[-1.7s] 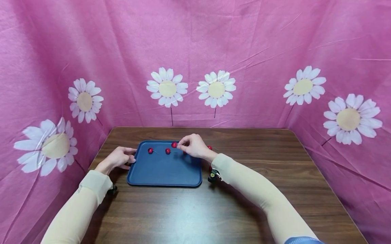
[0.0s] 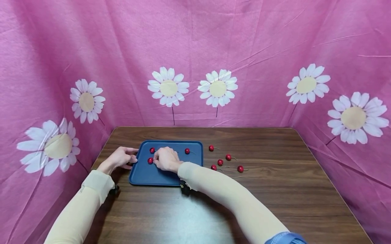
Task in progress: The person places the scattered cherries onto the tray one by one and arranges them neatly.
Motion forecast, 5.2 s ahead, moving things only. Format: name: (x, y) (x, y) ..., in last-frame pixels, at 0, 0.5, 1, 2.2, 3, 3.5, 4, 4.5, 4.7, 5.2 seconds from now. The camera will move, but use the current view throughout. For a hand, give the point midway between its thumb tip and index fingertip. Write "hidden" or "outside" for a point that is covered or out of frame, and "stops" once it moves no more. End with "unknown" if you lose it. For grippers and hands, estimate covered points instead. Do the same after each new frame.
right hand: (156, 163) (155, 161) (155, 163) (164, 157) (188, 149) (208, 145) (228, 145) (240, 150) (239, 156) (237, 159)

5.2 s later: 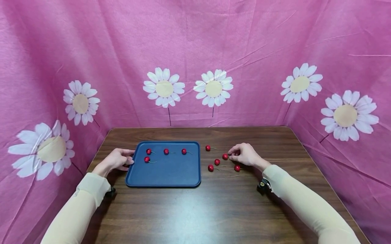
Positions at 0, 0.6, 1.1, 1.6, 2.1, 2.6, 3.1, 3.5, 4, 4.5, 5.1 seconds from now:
red cherry: (225, 157) (225, 156) (224, 155) (217, 154) (203, 152) (188, 153) (177, 155) (170, 160) (167, 161) stops
right hand: (234, 158) (233, 158) (232, 158) (226, 156) (211, 155) (196, 156) (183, 159) (176, 163) (173, 164) stops

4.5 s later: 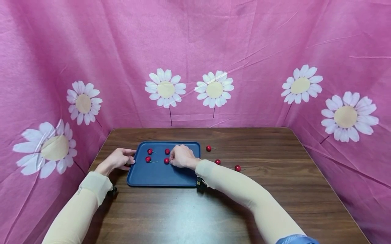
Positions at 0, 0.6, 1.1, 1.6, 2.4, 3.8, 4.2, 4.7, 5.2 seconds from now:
red cherry: (238, 168) (238, 168) (238, 168) (238, 168) (238, 168) (237, 168) (236, 167) (224, 161) (209, 155)
right hand: (173, 164) (173, 164) (179, 164) (196, 158) (232, 157) (245, 172) (244, 171) (231, 165) (215, 158)

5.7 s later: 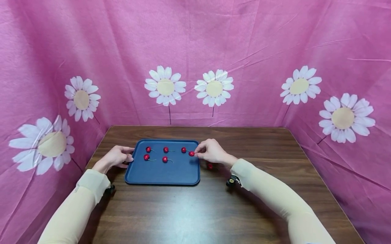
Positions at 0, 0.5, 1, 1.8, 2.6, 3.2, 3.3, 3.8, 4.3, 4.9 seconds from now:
red cherry: (192, 154) (185, 160) stops
right hand: (198, 157) (191, 162) (191, 162) (193, 156) (212, 143) (214, 147) (213, 148) (213, 148) (213, 149) (210, 148)

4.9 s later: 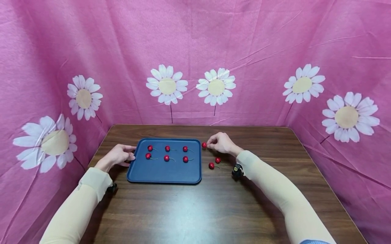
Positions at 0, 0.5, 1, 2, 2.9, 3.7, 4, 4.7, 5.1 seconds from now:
red cherry: (204, 145) (194, 144) (176, 148) (149, 167) (146, 169) stops
right hand: (211, 147) (200, 147) (183, 151) (155, 169) (151, 173) (156, 167) (168, 163) (206, 155) (223, 159)

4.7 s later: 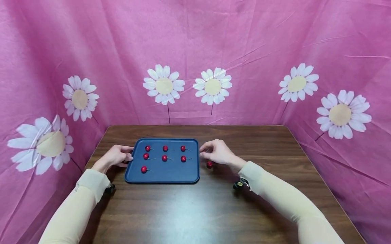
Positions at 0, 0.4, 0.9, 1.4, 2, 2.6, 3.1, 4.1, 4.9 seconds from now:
red cherry: (215, 159) (215, 159) (215, 159) (214, 158) (214, 159) (209, 156) (196, 153) (166, 162) (162, 169)
right hand: (203, 154) (221, 157) (223, 164) (221, 162) (222, 162) (217, 160) (204, 157) (172, 165) (169, 172)

